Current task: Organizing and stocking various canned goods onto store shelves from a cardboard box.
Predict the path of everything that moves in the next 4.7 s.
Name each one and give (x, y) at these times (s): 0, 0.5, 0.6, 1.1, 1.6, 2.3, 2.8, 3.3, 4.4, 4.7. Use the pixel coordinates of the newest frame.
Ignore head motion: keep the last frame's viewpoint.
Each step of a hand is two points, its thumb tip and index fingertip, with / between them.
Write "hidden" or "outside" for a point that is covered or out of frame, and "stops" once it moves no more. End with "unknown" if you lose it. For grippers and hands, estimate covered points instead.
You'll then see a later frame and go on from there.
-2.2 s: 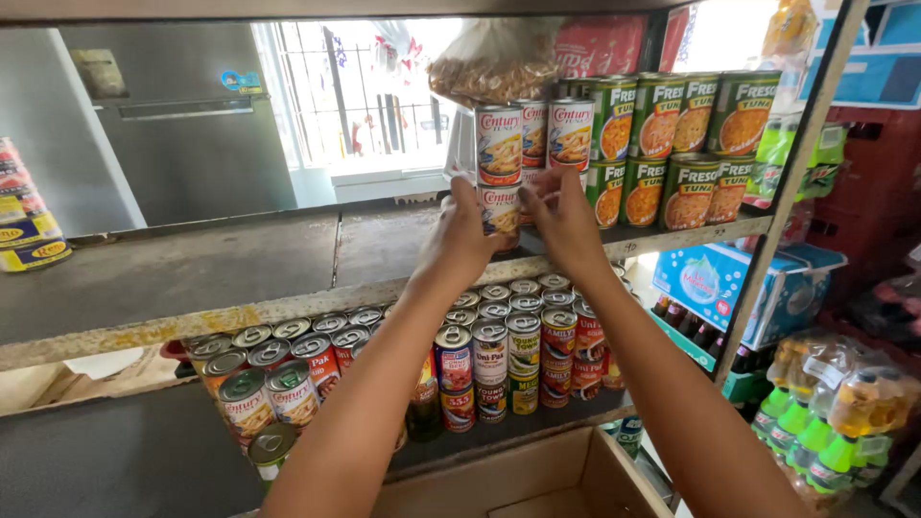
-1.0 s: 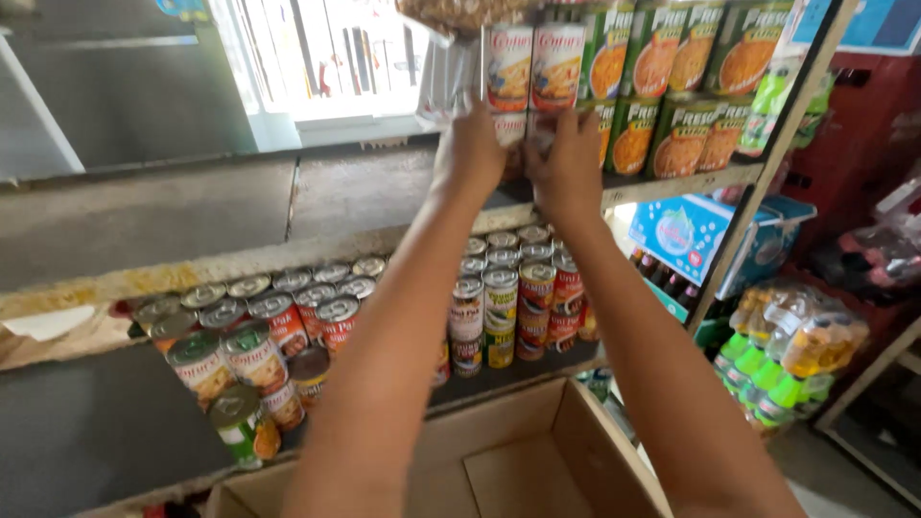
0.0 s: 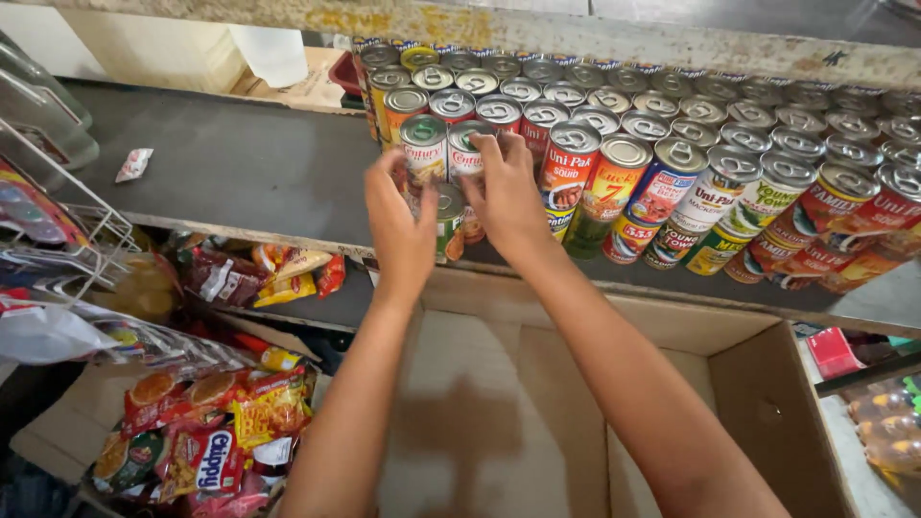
white Century Tuna can: (423, 151) (431, 143) (418, 143) (626, 292) (624, 359) (797, 171) outside outside outside outside
white Century Tuna can: (466, 152) (485, 152) (505, 154) (797, 236) (692, 279) outside outside outside hidden hidden
left hand: (436, 183)/(403, 152) (434, 164)/(416, 134) (436, 163)/(402, 125) (649, 309)/(634, 246) (673, 362)/(651, 295) (909, 135)/(906, 25) outside outside outside (581, 192)/(588, 164)
right hand: (465, 179)/(477, 135) (481, 178)/(500, 139) (502, 182)/(529, 134) (791, 268)/(920, 200) (726, 297)/(764, 235) outside outside outside outside (892, 256)/(907, 227)

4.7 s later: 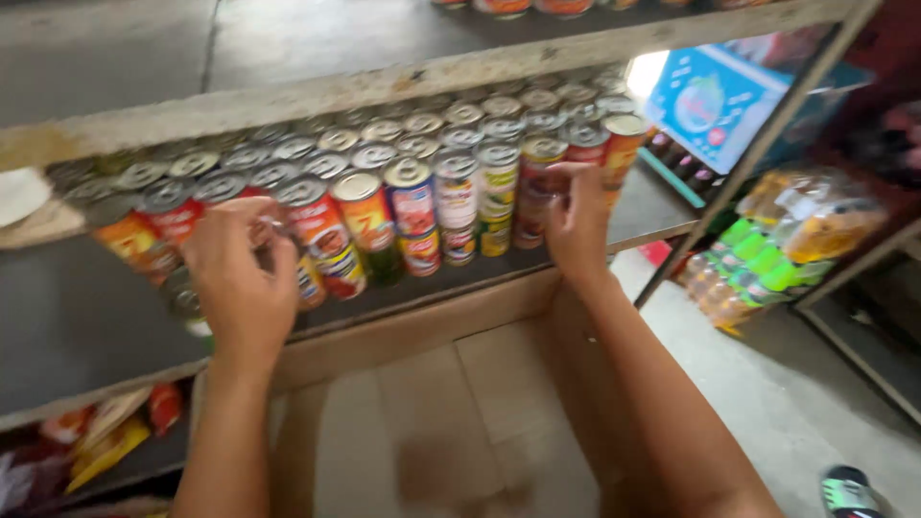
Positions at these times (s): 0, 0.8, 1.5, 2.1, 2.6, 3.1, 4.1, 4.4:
green Fresca Tuna can: (187, 302) (124, 329) (178, 314) outside outside hidden hidden hidden
white Century Tuna can: hidden hidden hidden (185, 308) (193, 302) (198, 294) (181, 302) (323, 292)
white Century Tuna can: (240, 283) (240, 283) (240, 283) (240, 283) (240, 283) (240, 283) (232, 314) (397, 348)
left hand: (281, 236)/(268, 209) (145, 311)/(78, 300) (221, 338)/(103, 256) (161, 317)/(98, 303) (209, 313)/(179, 283) (211, 310)/(170, 309) (200, 306)/(124, 303) (342, 313)/(295, 273)
right hand: (570, 196)/(565, 172) (275, 312)/(246, 276) (216, 367)/(233, 254) outside outside outside (229, 346)/(210, 298) (396, 362)/(405, 282)

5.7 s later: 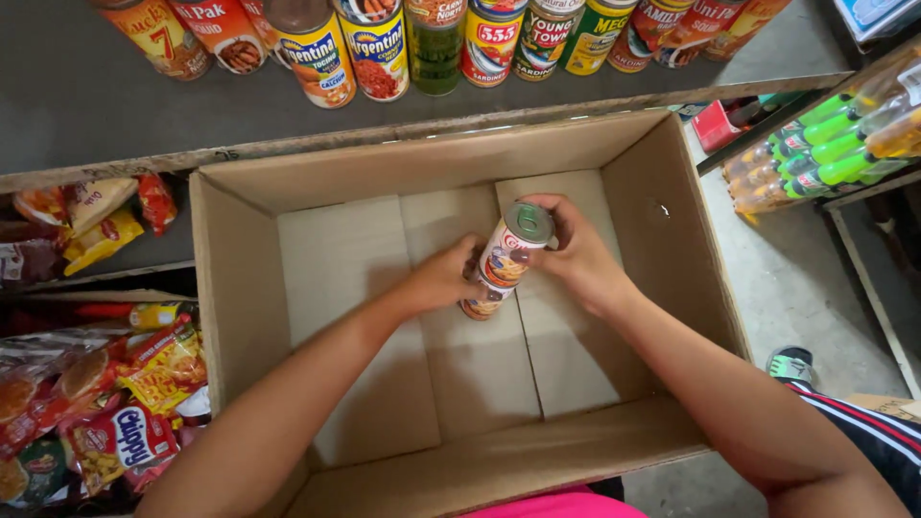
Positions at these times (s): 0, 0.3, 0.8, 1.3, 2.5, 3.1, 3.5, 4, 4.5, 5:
white Century Tuna can: (485, 292) (482, 294) (483, 298) (505, 272) hidden hidden hidden hidden hidden hidden
white Century Tuna can: (514, 245) (511, 241) (500, 243) (504, 198) hidden hidden hidden hidden hidden hidden
red Uni-Pak squid can: outside outside outside outside outside outside outside outside outside (513, 248)
left hand: (491, 297)/(490, 255) (491, 295)/(490, 242) (492, 296)/(480, 261) (503, 258)/(497, 225) outside outside outside (248, 47)/outside outside outside
right hand: (521, 260)/(522, 204) (516, 252)/(520, 200) (501, 282)/(501, 221) (500, 277)/(503, 213) outside outside outside (388, 5)/outside (371, 45)/outside (510, 261)/(530, 173)

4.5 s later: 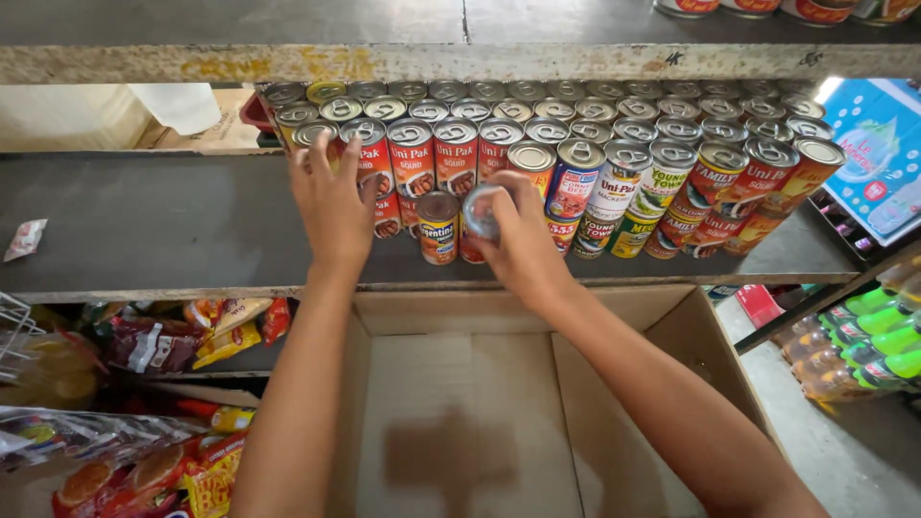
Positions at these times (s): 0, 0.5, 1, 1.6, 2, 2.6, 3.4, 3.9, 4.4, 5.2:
red Uni-Pak squid can: (486, 213) (562, 380) (551, 431) (546, 435) (555, 427) (666, 229) outside outside outside outside
red Uni-Pak squid can: (367, 155) (393, 196) (533, 361) (533, 367) (541, 359) (707, 85) outside outside outside outside
left hand: (374, 177)/(356, 138) (425, 208)/(389, 181) (542, 359)/(514, 300) (547, 364)/(519, 314) (560, 364)/(533, 309) (676, 181)/(664, 83) outside outside outside outside
right hand: (477, 239)/(487, 204) (559, 388)/(574, 322) (548, 432)/(541, 389) (542, 422)/(531, 391) (556, 418)/(545, 382) (701, 216)/(671, 154) outside (599, 13)/outside outside (601, 9)/outside

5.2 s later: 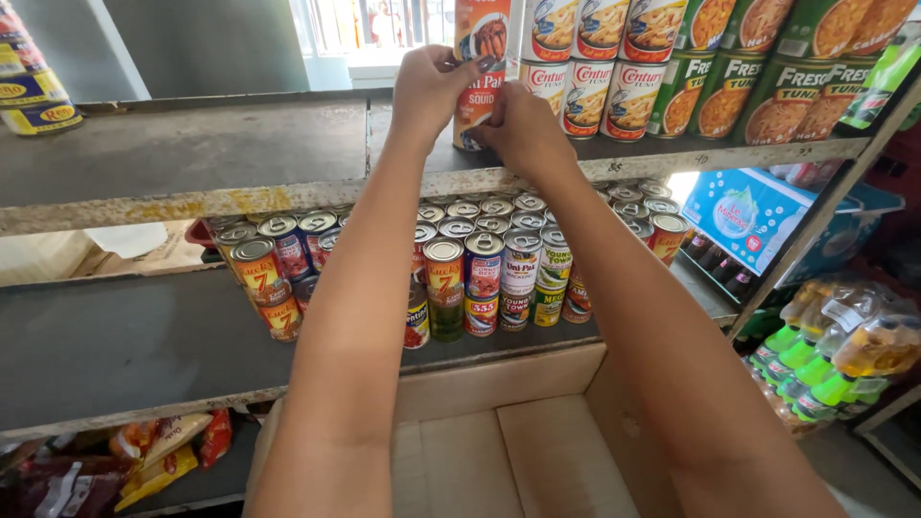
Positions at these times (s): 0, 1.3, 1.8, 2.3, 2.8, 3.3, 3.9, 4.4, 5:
red Uni-Pak squid can: (482, 32) hidden hidden hidden hidden hidden outside stops
red Uni-Pak squid can: (345, 265) (345, 265) (345, 265) (336, 264) (324, 249) (270, 137) (433, 109) (437, 127) (441, 133)
red Uni-Pak squid can: (384, 258) (384, 258) (384, 258) (374, 258) (374, 257) (380, 249) outside (435, 13) (444, 21)
right hand: (473, 137)/(501, 120) (503, 103)/(510, 105) (452, 307)/(451, 267) (375, 277)/(371, 246) (364, 277)/(355, 253) (372, 274)/(386, 213) outside outside (463, 83)/(455, 79)

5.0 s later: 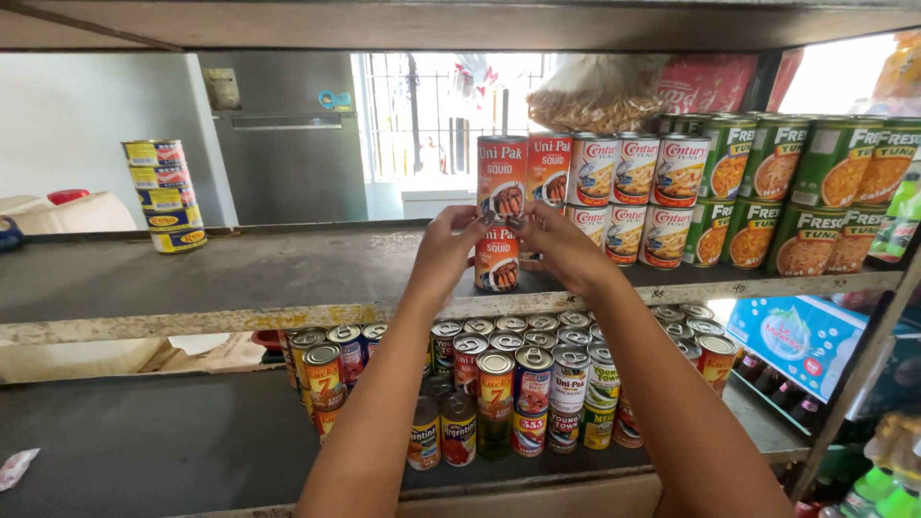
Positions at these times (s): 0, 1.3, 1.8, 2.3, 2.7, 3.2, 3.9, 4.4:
red Uni-Pak squid can: (498, 258) (492, 256) (494, 247) (494, 238) (496, 239) (495, 257) stops
left hand: (484, 222)/(479, 213) (495, 225)/(476, 210) (493, 219)/(484, 212) (496, 211)/(488, 208) (500, 207)/(484, 205) (405, 384)/(402, 362) (486, 398)/(474, 365) (337, 386)/(324, 361)
right hand: (519, 225)/(512, 221) (495, 278)/(509, 212) (490, 272)/(520, 265) (494, 265)/(507, 260) (499, 261)/(508, 253) (506, 398)/(501, 379) (524, 398)/(519, 367) (485, 411)/(482, 377)

